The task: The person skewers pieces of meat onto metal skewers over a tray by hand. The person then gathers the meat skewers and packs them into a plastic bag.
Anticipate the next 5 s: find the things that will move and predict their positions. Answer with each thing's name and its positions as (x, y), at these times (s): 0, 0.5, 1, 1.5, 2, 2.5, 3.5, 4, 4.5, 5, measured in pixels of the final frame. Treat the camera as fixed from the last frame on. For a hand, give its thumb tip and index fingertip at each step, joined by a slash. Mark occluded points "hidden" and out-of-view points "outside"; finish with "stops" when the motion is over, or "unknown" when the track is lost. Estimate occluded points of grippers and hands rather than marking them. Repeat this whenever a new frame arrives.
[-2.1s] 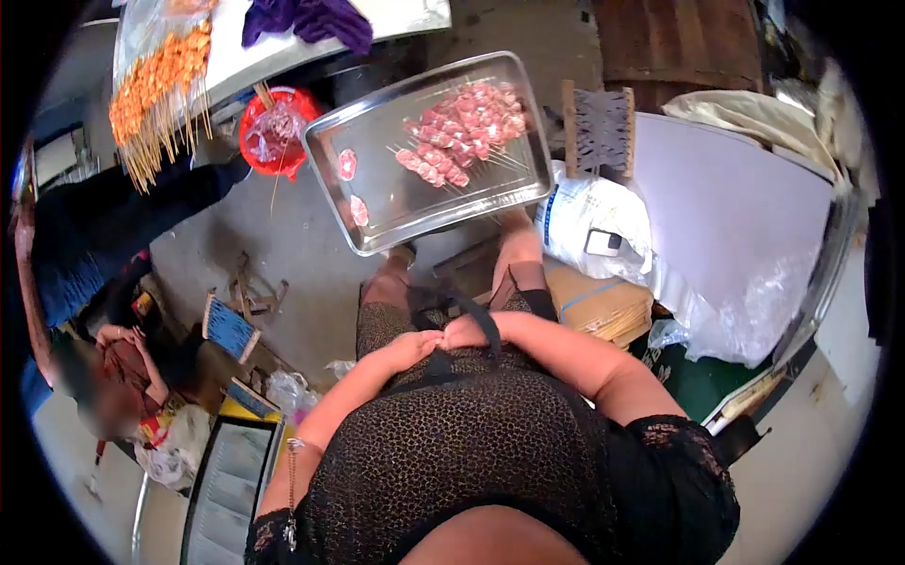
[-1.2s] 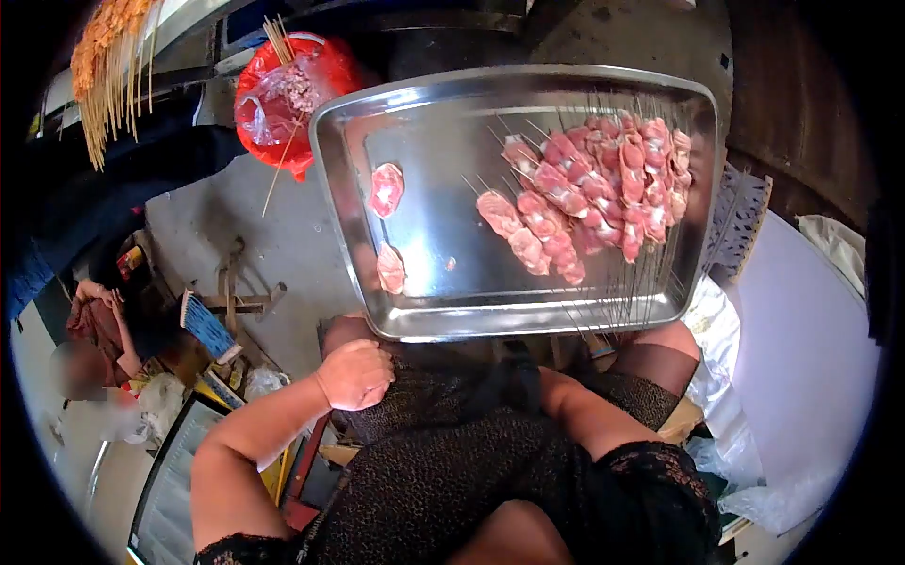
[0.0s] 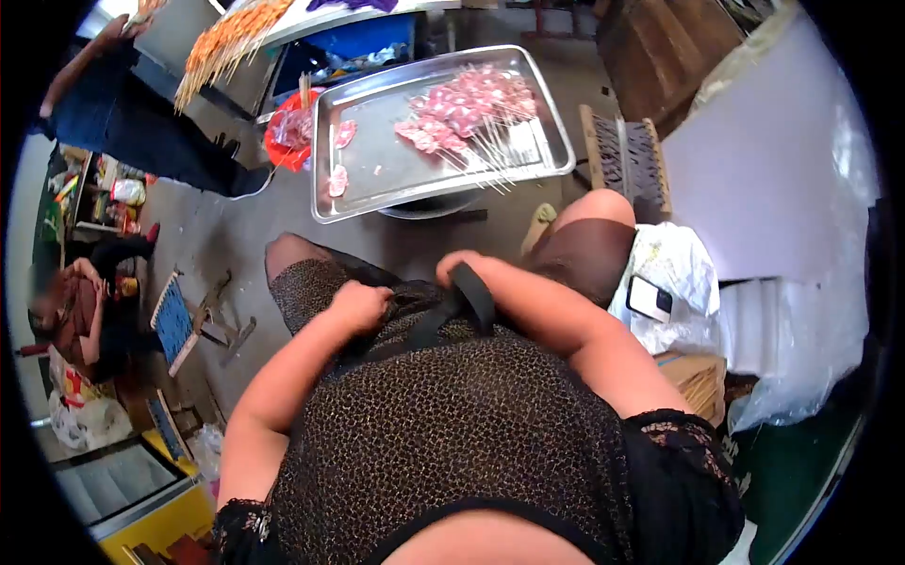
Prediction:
raw meat slice: (338, 181) (338, 181) (338, 181) (337, 165) (336, 146) (322, 131) (346, 127) (344, 135) (327, 133) (331, 143)
thin metal skewer: hidden hidden hidden (646, 79) (379, 135) (373, 153) (380, 141) (385, 151) (374, 154) (375, 160)
left hand: (384, 302)/(383, 301) (396, 286)/(399, 275) (326, 168)/(326, 161) (345, 176)/(341, 169) (320, 145)/(333, 137) (324, 126)/(324, 120) (344, 120)/(343, 113) (340, 126)/(339, 123) (322, 128)/(327, 124) (329, 140)/(329, 131)
right hand: (463, 284)/(459, 278) (623, 161)/(621, 162) (625, 174)/(629, 177) (637, 106)/(632, 106) (420, 163)/(411, 158) (419, 175)/(409, 170) (418, 165)/(407, 159) (414, 171)/(405, 163) (412, 174)/(401, 170) (412, 178)/(401, 172)

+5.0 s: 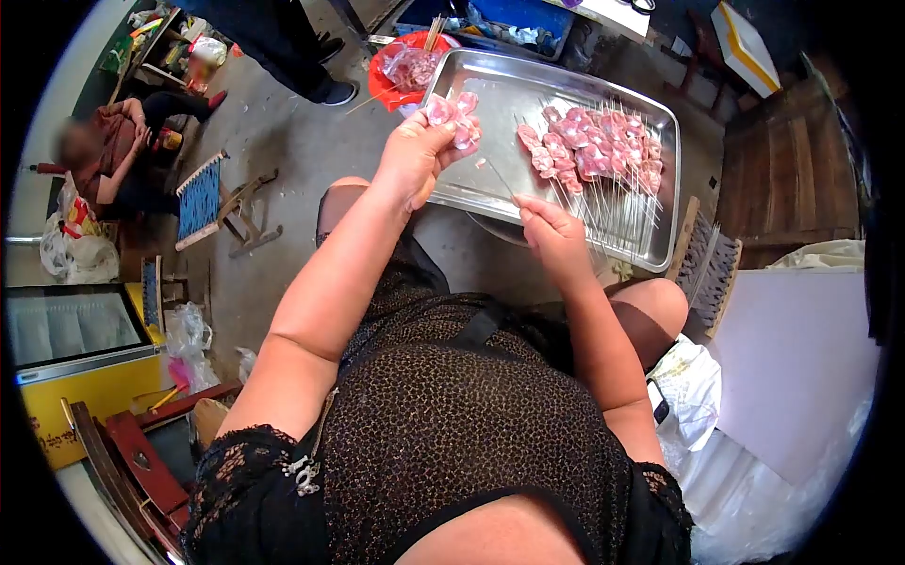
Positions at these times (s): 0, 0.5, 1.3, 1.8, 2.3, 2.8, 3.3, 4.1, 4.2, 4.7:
raw meat slice: (454, 124) (459, 137) (453, 122) (453, 123) (500, 168) (475, 133) (473, 138) (491, 137) (491, 138) (504, 169)
thin metal skewer: (495, 171) (497, 177) (491, 172) (496, 171) (496, 151) (499, 169) (505, 171) (513, 165) (513, 165) (508, 176)
left hand: (456, 124)/(460, 113) (461, 131)/(459, 125) (449, 114)/(459, 113) (457, 125)/(454, 112) (497, 161)/(497, 151) (471, 117)/(477, 117) (462, 112)/(475, 112) (483, 120)/(490, 112) (484, 121)/(492, 115) (501, 156)/(509, 157)

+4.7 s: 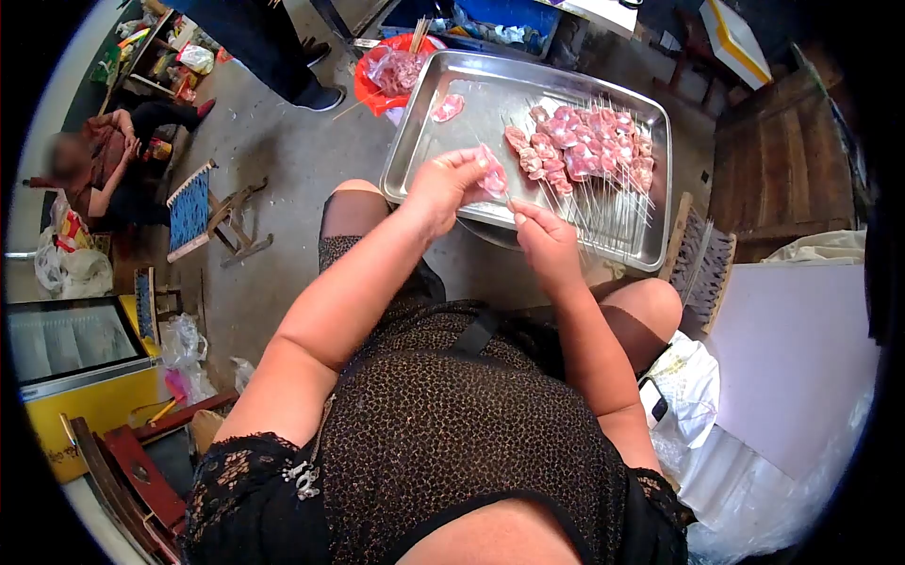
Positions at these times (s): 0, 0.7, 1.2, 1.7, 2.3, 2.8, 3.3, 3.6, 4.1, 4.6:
raw meat slice: (491, 172) (526, 160) (514, 175) (505, 175) (512, 177) (511, 176) (511, 170) stops
raw meat slice: (447, 107) (460, 125) (462, 124) (457, 107) (455, 97) (459, 98) (476, 109) (473, 109) (467, 112) (474, 117)
thin metal skewer: (495, 179) (524, 151) (508, 157) (501, 161) stops
left hand: (487, 159)/(495, 160) (461, 128)/(451, 130) (468, 116)/(468, 112) (465, 102)/(466, 92) (460, 92)/(461, 83) (466, 98)/(462, 81) (488, 118)/(480, 88) (479, 106)/(481, 96) (472, 103)/(473, 99) (472, 102)/(479, 99)
right hand: (519, 219)/(510, 207) (543, 192)/(533, 186) (534, 207)/(525, 202) (524, 203)/(516, 199) (530, 205)/(523, 200) (531, 205)/(523, 200) (529, 199)/(523, 194) stops

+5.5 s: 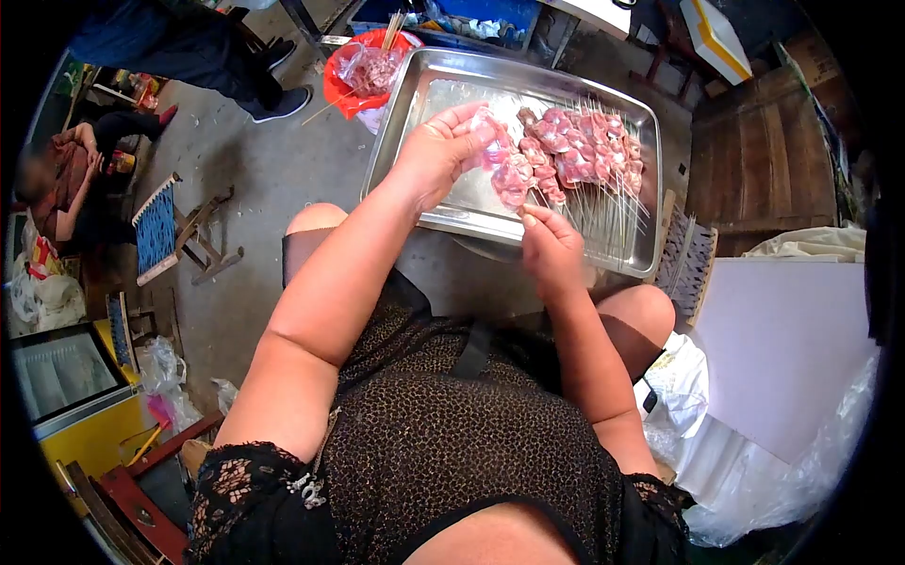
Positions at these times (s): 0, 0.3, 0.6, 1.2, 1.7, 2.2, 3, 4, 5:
raw meat slice: (512, 181) (511, 183) (501, 199) (508, 188) (503, 192) (506, 193) (498, 166) (508, 158) (484, 134)
raw meat slice: (489, 140) (491, 142) (470, 132) (489, 144) (484, 143) (486, 150) (479, 126) (478, 117) (452, 97)
thin metal skewer: (506, 172) (505, 173) (492, 179) (500, 175) (497, 176) (500, 180) (507, 185) (510, 169) (491, 150)
left hand: (486, 123)/(490, 113) (478, 121)/(491, 119) (459, 108)/(470, 108) (484, 130)/(491, 123) (473, 119)/(481, 114) (477, 120)/(486, 120) (493, 135)/(502, 133) (508, 155)/(515, 152) (482, 123)/(485, 120)
right hand: (528, 217)/(519, 209) (529, 219)/(519, 211) (521, 231)/(513, 222) (525, 221)/(516, 213) (522, 224)/(513, 217) (527, 225)/(518, 216) (529, 238)/(518, 230) (684, 236)/(692, 220) (673, 281)/(673, 284)

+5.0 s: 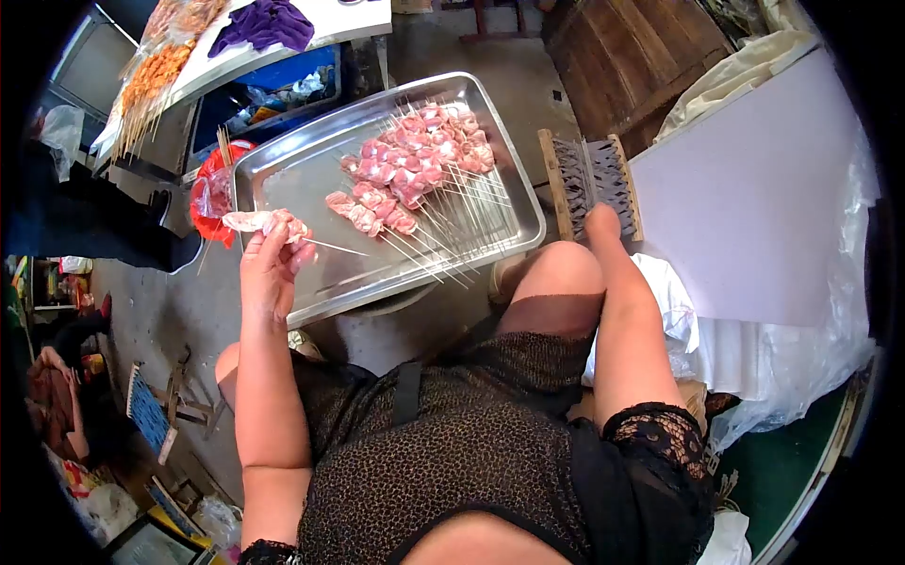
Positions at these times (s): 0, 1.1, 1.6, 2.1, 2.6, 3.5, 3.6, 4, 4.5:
raw meat slice: (290, 230) (282, 252) (269, 251) (276, 261) (253, 256) (254, 259) (253, 260) (255, 256) (256, 252)
raw meat slice: (246, 220) (236, 239) (227, 240) (231, 237) (208, 246) (211, 243) (211, 246) (214, 243) (219, 240)
thin metal skewer: (304, 239) (292, 260) (289, 265) (293, 279) (268, 270) (278, 275) (277, 276) (280, 273) (277, 267)
left hand: (280, 224)/(286, 215) (274, 251)/(282, 232) (258, 248)/(263, 227) (273, 254)/(275, 235) (247, 252)/(252, 236) (252, 256)/(252, 231) (253, 257)/(252, 231) (254, 252)/(253, 228) (251, 249)/(256, 229)
right hand: (592, 214)/(595, 215) (589, 167)/(587, 170) (373, 290)/(360, 277) (352, 291)/(344, 280) (361, 289)/(349, 279) (356, 297)/(343, 288) (357, 294)/(346, 283) (360, 280)/(352, 270) (356, 282)/(346, 271)

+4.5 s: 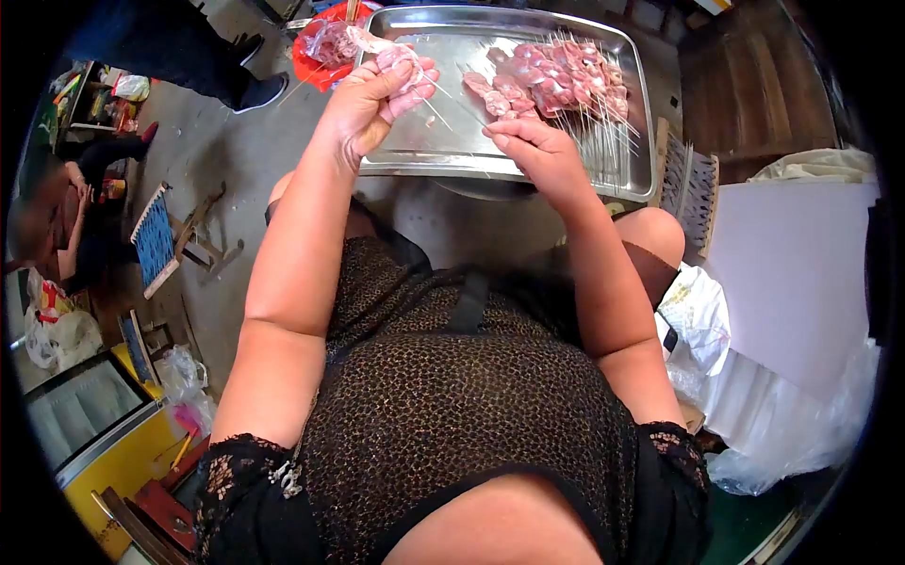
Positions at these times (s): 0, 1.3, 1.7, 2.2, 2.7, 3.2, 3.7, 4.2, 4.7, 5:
raw meat slice: (404, 71) (416, 83) (416, 76) (430, 84) (424, 81) (426, 89) (425, 90) (421, 84) (429, 85) (456, 104)
raw meat slice: (371, 42) (388, 42) (375, 49) (386, 52) (385, 47) (393, 51) (388, 53) (384, 48) (391, 50) (422, 65)
thin metal skewer: (419, 95) (438, 130) (435, 98) (442, 103) (437, 102) (437, 112) (438, 111) (436, 107) (442, 109) (452, 110)
left hand: (404, 63)/(413, 52) (413, 75)/(424, 57) (420, 69)/(418, 56) (432, 76)/(437, 68) (407, 58)/(420, 53) (414, 66)/(426, 61) (412, 67)/(422, 63) (406, 62)/(416, 59) (413, 67)/(425, 64) (445, 82)/(457, 82)
right hand: (501, 140)/(491, 129) (485, 151)/(475, 145) (489, 143)/(483, 133) (491, 139)/(487, 127) (503, 149)/(497, 139) (494, 151)/(488, 141) stops

